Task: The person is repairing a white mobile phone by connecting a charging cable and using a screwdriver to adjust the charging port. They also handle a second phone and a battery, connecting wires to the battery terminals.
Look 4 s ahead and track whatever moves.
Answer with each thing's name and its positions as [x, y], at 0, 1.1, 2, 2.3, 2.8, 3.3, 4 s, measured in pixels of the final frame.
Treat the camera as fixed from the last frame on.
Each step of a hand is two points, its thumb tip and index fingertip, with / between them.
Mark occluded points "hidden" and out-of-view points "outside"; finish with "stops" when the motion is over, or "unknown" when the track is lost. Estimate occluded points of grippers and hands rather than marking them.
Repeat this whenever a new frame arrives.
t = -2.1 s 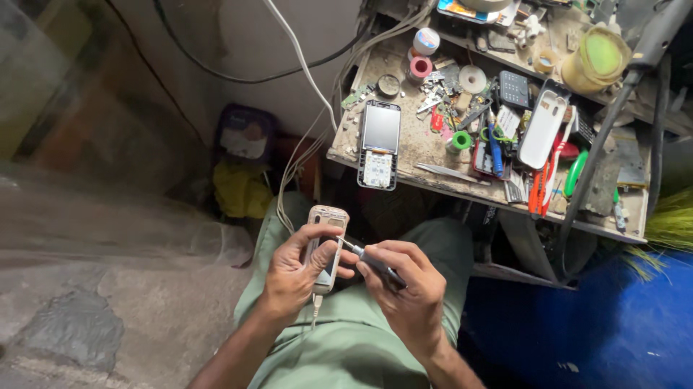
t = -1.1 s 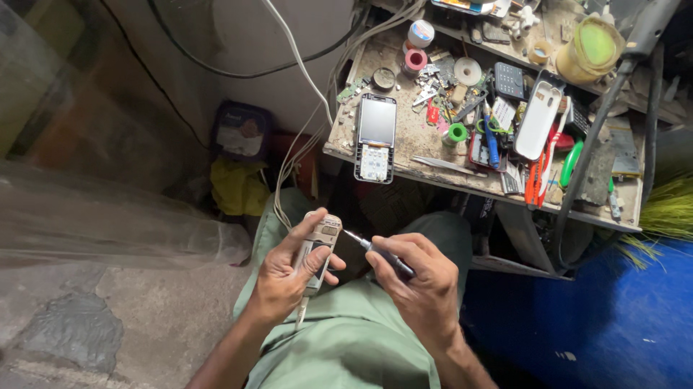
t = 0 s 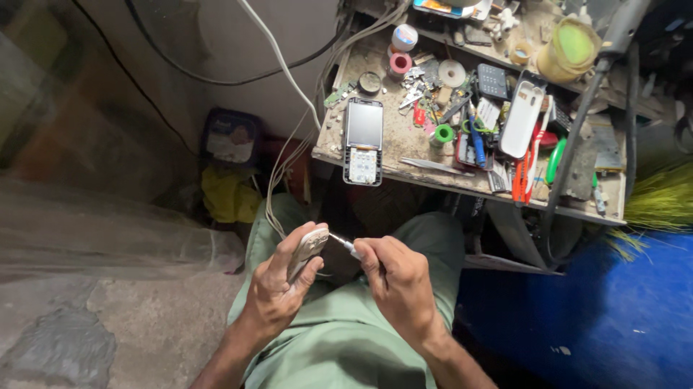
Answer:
white mobile phone: [306, 253] [304, 257] [307, 258] [307, 256] [304, 255] [278, 252] [279, 228]
small screwdriver: [353, 250] [350, 252] [350, 253] [357, 259] [366, 236] [444, 137] [455, 144]
black and white phone battery: hidden hidden hidden hidden hidden [280, 263] [285, 234]
white charging cable: hidden hidden hidden hidden hidden [292, 323] [310, 292]
left hand: [321, 264]/[310, 223] [319, 266]/[310, 229] [319, 269]/[311, 229] [320, 266]/[310, 228] [317, 264]/[306, 224] [282, 240]/[284, 216] [265, 218]/[274, 191]
right hand: [350, 253]/[356, 241] [345, 260]/[350, 241] [346, 261]/[348, 244] [343, 261]/[346, 246] [362, 246]/[363, 226] [433, 135]/[441, 129] [431, 141]/[437, 147]

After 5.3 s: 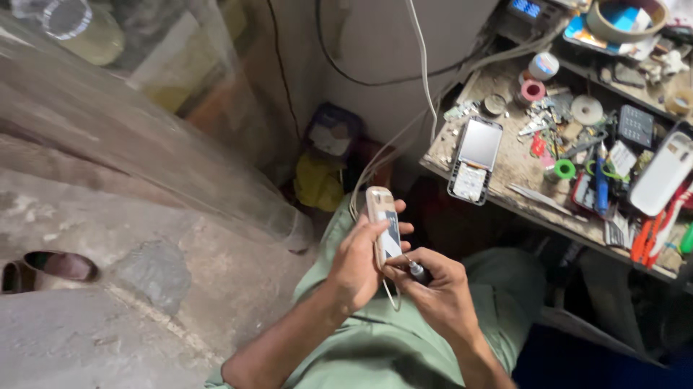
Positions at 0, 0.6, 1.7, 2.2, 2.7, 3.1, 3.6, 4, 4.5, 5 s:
white mobile phone: [384, 227] [387, 235] [380, 238] [379, 237] [383, 232] [371, 235] [372, 239] stops
small screwdriver: [417, 271] [410, 284] [406, 293] [397, 289] [393, 283] [385, 295] [386, 296] [387, 297] stops
black and white phone battery: [389, 234] [390, 243] [382, 245] [381, 245] [386, 239] [374, 243] [373, 247] stops
white charging cable: [394, 303] [392, 310] [382, 303] [375, 304] [369, 310] [370, 312] [370, 310] [367, 315] [364, 316] hidden
left hand: [382, 224]/[392, 201] [380, 225]/[402, 216] [370, 219]/[404, 219] [370, 222]/[387, 206] [393, 243]/[383, 203] [384, 249]/[374, 208] [382, 253]/[374, 214] [382, 255]/[376, 216] stops
right hand: [390, 273]/[391, 265] [386, 282]/[389, 267] [392, 297]/[399, 281] [390, 297]/[393, 283] [385, 300]/[395, 285] [380, 302]/[393, 297] [378, 300]/[390, 294] stops

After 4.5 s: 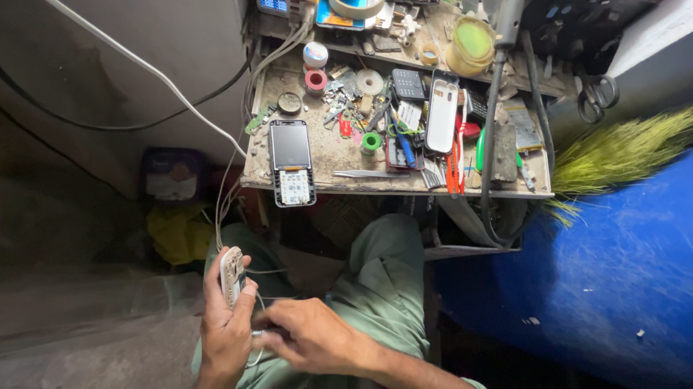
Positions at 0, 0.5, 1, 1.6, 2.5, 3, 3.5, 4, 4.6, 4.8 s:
white mobile phone: [233, 279] [234, 282] [236, 281] [210, 283] [215, 265] [214, 278] [205, 286] [212, 286] [209, 276] [202, 278]
small screwdriver: [263, 334] [266, 334] [269, 334] [313, 262] [361, 103] [300, 285] [291, 301] [301, 288] [299, 285] [288, 298]
black and white phone battery: [239, 285] [240, 286] [228, 288] [214, 289] [221, 271] [221, 284] [216, 293] [222, 293] [216, 283] [211, 283]
white charging cable: [257, 358] hidden hidden [245, 361] [267, 323] [272, 323] [261, 320] [272, 323] stops
left hand: [249, 286]/[227, 252] [248, 289]/[227, 254] [249, 288]/[228, 255] [222, 283]/[210, 258] [218, 264]/[214, 235] [214, 276]/[203, 240] [213, 286]/[194, 248] [218, 287]/[204, 247] [213, 278]/[221, 244] [210, 278]/[213, 245]
right hand: [258, 341]/[261, 330] [255, 344]/[260, 330] [257, 345]/[260, 327] [317, 274]/[316, 259] [343, 109]/[359, 110] [277, 293]/[276, 296] [262, 302]/[265, 300] [270, 299]/[270, 296] [281, 301]/[278, 269] [285, 309]/[283, 279]

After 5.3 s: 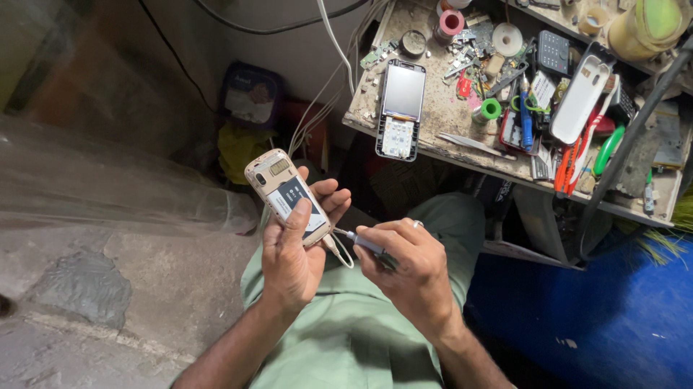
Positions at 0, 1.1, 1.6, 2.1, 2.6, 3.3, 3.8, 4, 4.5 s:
white mobile phone: [288, 199] [304, 201] [305, 202] [309, 205] [313, 209] [303, 206] [331, 219] [326, 218] [341, 230]
small screwdriver: [371, 249] [357, 247] [356, 252] [356, 253] [355, 257] [372, 238] [359, 215] [369, 223] [415, 209]
black and white phone battery: [296, 207] [311, 210] [311, 211] [315, 215] [318, 218] [306, 216] [332, 232] [336, 235] [377, 215]
white charging cable: [342, 257] [331, 270] [330, 276] [327, 278] [323, 283] [319, 280] [323, 287] [323, 284] [330, 288]
left hand: [301, 202]/[303, 169] [322, 216]/[324, 191] [321, 216]/[327, 195] [323, 219]/[334, 207] [326, 222]/[335, 211] [310, 212]/[322, 190] [311, 216]/[345, 229] [308, 215]/[344, 221] [340, 229]/[366, 219]
right hand: [357, 250]/[360, 230] [343, 255]/[353, 239] [340, 258]/[351, 243] [341, 258]/[352, 245] [340, 261]/[349, 247] [356, 249]/[359, 231] [336, 243]/[348, 205] [346, 239]/[349, 214] [386, 209]/[380, 205]

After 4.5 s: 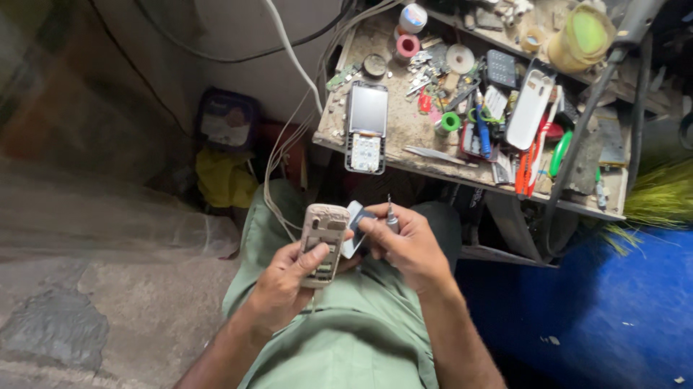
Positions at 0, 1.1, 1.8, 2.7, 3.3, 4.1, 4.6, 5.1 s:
white mobile phone: [322, 245] [298, 226] [299, 227] [307, 230] [302, 228] [296, 226] [309, 251] [303, 236]
small screwdriver: [392, 220] [464, 84] [369, 234] [331, 233] [321, 258] [324, 267] [378, 216] [383, 230]
black and white phone battery: [356, 228] [321, 209] [318, 209] [326, 201] [319, 204] [315, 198] [335, 207] [328, 230]
red SIM card: [424, 102] hidden hidden hidden [295, 249] [289, 249] [293, 275] [293, 259]
left hand: [320, 244]/[346, 233] [274, 218]/[317, 210] [278, 223]/[318, 218] [289, 226]/[324, 221] [281, 222]/[310, 217] [275, 219]/[303, 216] [283, 240]/[322, 235] [282, 223]/[316, 212]
right hand: [364, 222]/[359, 219] [441, 89]/[450, 85] [346, 243]/[340, 239] [308, 249]/[299, 233] [314, 254]/[301, 237] [315, 259]/[300, 242] [348, 215]/[344, 211] [350, 227]/[340, 206]

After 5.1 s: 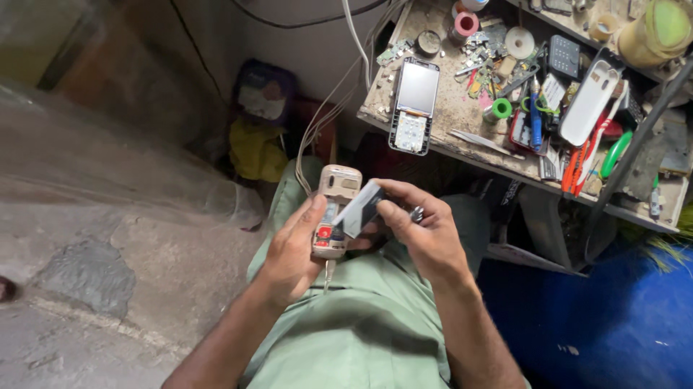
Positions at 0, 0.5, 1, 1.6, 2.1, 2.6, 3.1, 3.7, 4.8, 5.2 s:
white mobile phone: [335, 212] [333, 210] [312, 209] [314, 209] [325, 203] [335, 198] [335, 198] [332, 201] [339, 200] [340, 199]
small screwdriver: [417, 215] [377, 224] [514, 207] [576, 153] [587, 134] [598, 115] [609, 96] [619, 157] [648, 177] [393, 232]
black and white phone battery: [361, 209] [337, 222] [313, 221] [317, 220] [328, 213] [338, 209] [338, 208] [337, 212] [344, 210] [346, 207]
white charging cable: [328, 278] [327, 278] [322, 282] [337, 278] [347, 270] [349, 265] [347, 266] [349, 269] [353, 262] [362, 260]
white phone back cover: [588, 103] [588, 103] [588, 103] [603, 101] [589, 109] [584, 112] [579, 118] [579, 154] [636, 134] [380, 194]
black phone back cover: [609, 55] [609, 55] [609, 55] [609, 55] [606, 62] [604, 70] [594, 72] [575, 135] [580, 139] [580, 139]
left hand: [315, 197]/[350, 190] [317, 206]/[344, 192] [316, 204]/[333, 194] [313, 204]/[326, 188] [330, 204]/[338, 180] [322, 190]/[346, 172] [320, 188]/[349, 170] [320, 192]/[343, 172] [322, 188]/[349, 172] [316, 191]/[348, 176]
right hand: [384, 209]/[375, 186] [350, 223]/[341, 197] [487, 172]/[496, 173] [559, 138]/[572, 143] [554, 127]/[595, 128] [560, 119]/[610, 104] [554, 116]/[606, 83] [577, 155]/[621, 154] [638, 157]/[651, 153] [400, 211]/[403, 183]

